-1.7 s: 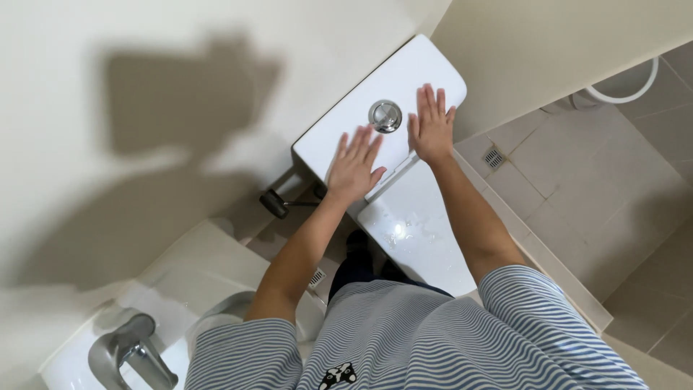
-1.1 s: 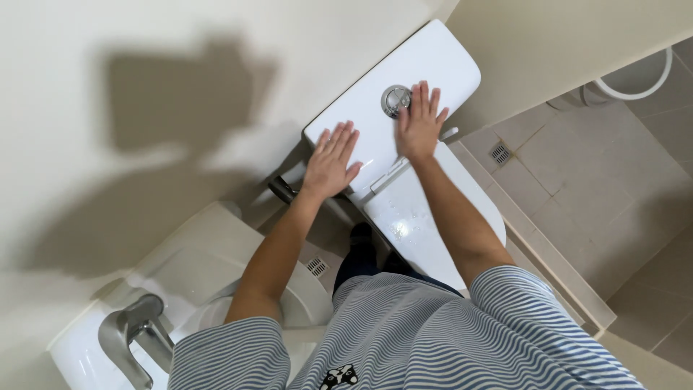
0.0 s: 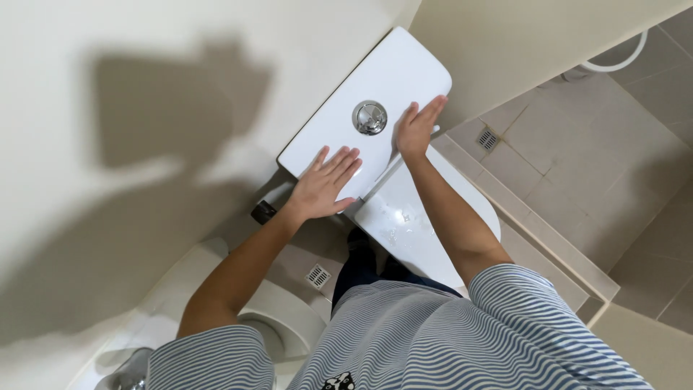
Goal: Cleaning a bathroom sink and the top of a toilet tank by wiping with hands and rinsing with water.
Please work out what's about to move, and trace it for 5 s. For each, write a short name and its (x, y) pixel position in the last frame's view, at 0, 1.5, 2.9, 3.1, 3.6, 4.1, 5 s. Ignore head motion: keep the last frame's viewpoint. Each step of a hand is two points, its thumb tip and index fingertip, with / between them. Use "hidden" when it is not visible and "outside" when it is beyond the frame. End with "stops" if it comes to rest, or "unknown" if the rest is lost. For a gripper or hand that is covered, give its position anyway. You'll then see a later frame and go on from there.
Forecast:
left hand: (354, 199)/(357, 159) (349, 171)/(347, 141) (371, 132)/(366, 107) (379, 163)/(384, 135) (337, 206)/(328, 167) (331, 181)/(315, 149) (371, 168)/(346, 125)
right hand: (415, 103)/(442, 96) (358, 147)/(350, 119) (368, 152)/(373, 126) (400, 99)/(416, 77) (352, 158)/(343, 135) (328, 158)/(318, 135) (393, 105)/(399, 80)

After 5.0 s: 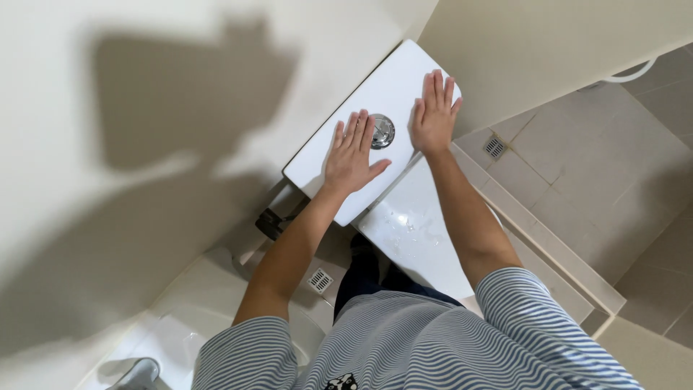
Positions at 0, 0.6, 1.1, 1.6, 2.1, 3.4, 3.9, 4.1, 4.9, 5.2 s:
left hand: (390, 163)/(368, 117) (375, 170)/(364, 134) (338, 181)/(327, 154) (361, 150)/(342, 120) (364, 202)/(371, 171) (295, 180)/(299, 172) (308, 180)/(306, 161) (337, 185)/(327, 162) (374, 200)/(374, 166) (345, 174)/(324, 146)
right hand: (417, 100)/(426, 74) (422, 97)/(434, 71) (341, 153)/(331, 128) (376, 157)/(385, 131) (424, 99)/(445, 81) (354, 151)/(348, 119) (323, 201)/(310, 188) (359, 139)/(349, 113) (403, 118)/(421, 92) (347, 147)/(349, 117)

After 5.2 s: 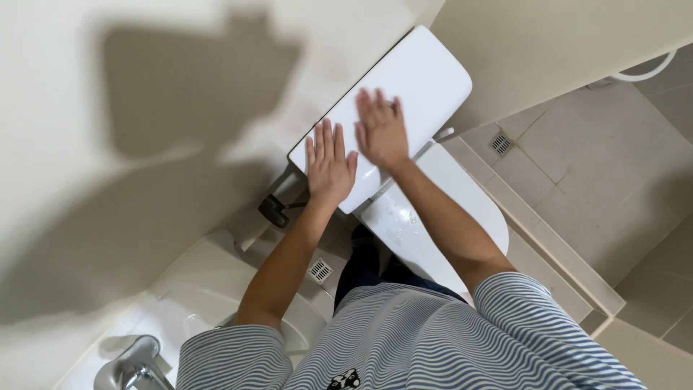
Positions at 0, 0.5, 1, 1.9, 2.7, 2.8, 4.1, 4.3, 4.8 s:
left hand: (357, 155)/(335, 126) (375, 170)/(363, 137) (388, 143)/(384, 114) (370, 209)/(363, 175) (375, 207)/(381, 179) (356, 202)/(346, 171) (373, 175)/(360, 146) (372, 141)/(362, 115) (370, 201)/(371, 166)
right hand: (358, 127)/(360, 97) (408, 82)/(429, 55) (404, 126)/(413, 100) (401, 119)/(399, 92) (419, 86)/(439, 61) (374, 104)/(391, 74) (354, 126)/(358, 98) (385, 112)/(379, 87) (386, 165)/(402, 142)

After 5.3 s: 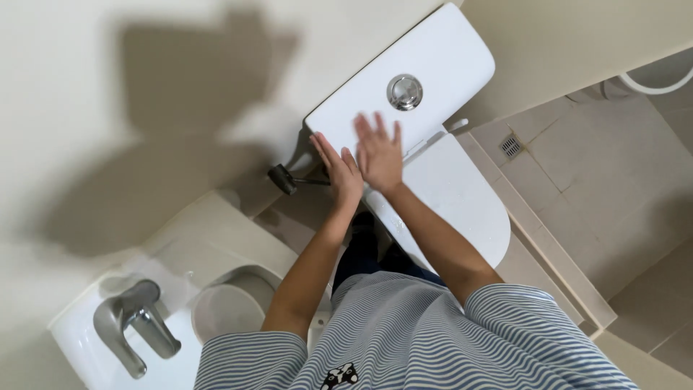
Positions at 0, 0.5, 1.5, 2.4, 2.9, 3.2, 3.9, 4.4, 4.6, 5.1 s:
dark handheld bidet sprayer: (284, 179) (284, 179) (284, 179) (284, 179) (241, 137) (242, 132) (269, 162) (286, 228) (292, 231) (300, 225)
left hand: (346, 147)/(317, 133) (349, 167)/(348, 161) (264, 232)/(272, 217) (234, 237)/(242, 225) (250, 213)/(259, 202) (249, 213)/(256, 201) (246, 214)/(251, 202) (251, 219)/(261, 220) (256, 220)/(263, 225) (353, 180)/(357, 175)
right hand: (360, 145)/(357, 118) (362, 120)/(369, 88) (369, 193)/(366, 179) (284, 161)/(283, 151) (275, 133)/(285, 129) (277, 122)/(276, 130) (329, 135)/(326, 143) (343, 174)/(337, 176) (345, 176)/(339, 179) (357, 173)/(344, 172)

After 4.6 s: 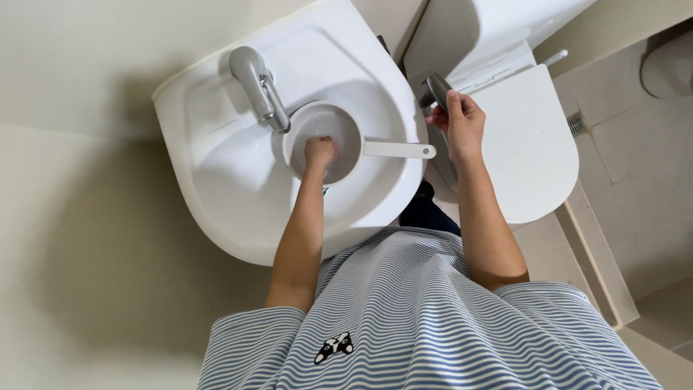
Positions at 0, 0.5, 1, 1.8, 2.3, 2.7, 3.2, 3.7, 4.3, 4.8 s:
dark handheld bidet sprayer: (441, 95) (445, 82) (475, 105) (482, 94) (494, 90) (505, 87) (494, 89) (507, 104) (497, 115) (490, 84)
left hand: (330, 138)/(335, 146) (466, 93)/(470, 90) (472, 79)/(465, 98) (488, 61)/(490, 59) (498, 99)/(490, 67) (491, 89)/(499, 75) (473, 67)/(479, 87) (483, 97)/(486, 91) (480, 91)/(499, 103) (454, 68)/(482, 73)
right hand: (454, 91)/(443, 96) (465, 92)/(449, 90) (503, 76)/(487, 90) (505, 66)/(482, 58) (496, 47)/(494, 62) (531, 42)/(515, 69) (520, 50)/(502, 67) (511, 48)/(496, 77) (499, 70)/(493, 72) (481, 72)/(506, 50)

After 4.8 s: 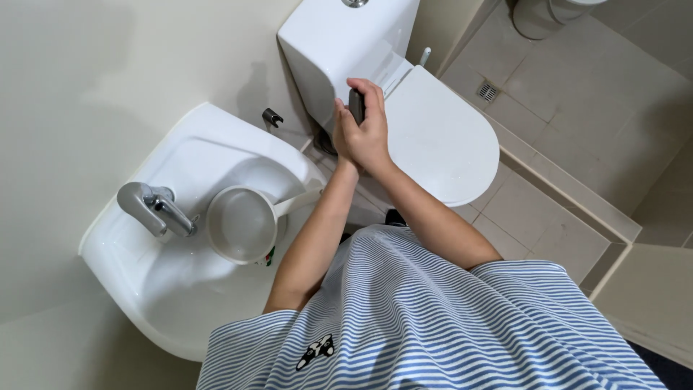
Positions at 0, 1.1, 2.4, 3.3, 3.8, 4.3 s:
dark handheld bidet sprayer: (356, 110) (390, 84) (380, 94) (363, 110) (384, 112) (373, 130)
left hand: (335, 105)/(361, 97) (366, 120)/(376, 145) (371, 103)/(389, 132) (369, 93)/(370, 95) (366, 82)/(378, 83) (360, 66)/(354, 104)
right hand: (344, 106)/(347, 84) (383, 46)/(392, 32) (356, 104)/(370, 78) (384, 115)/(379, 101) (384, 97)/(386, 95) (375, 118)/(384, 95)

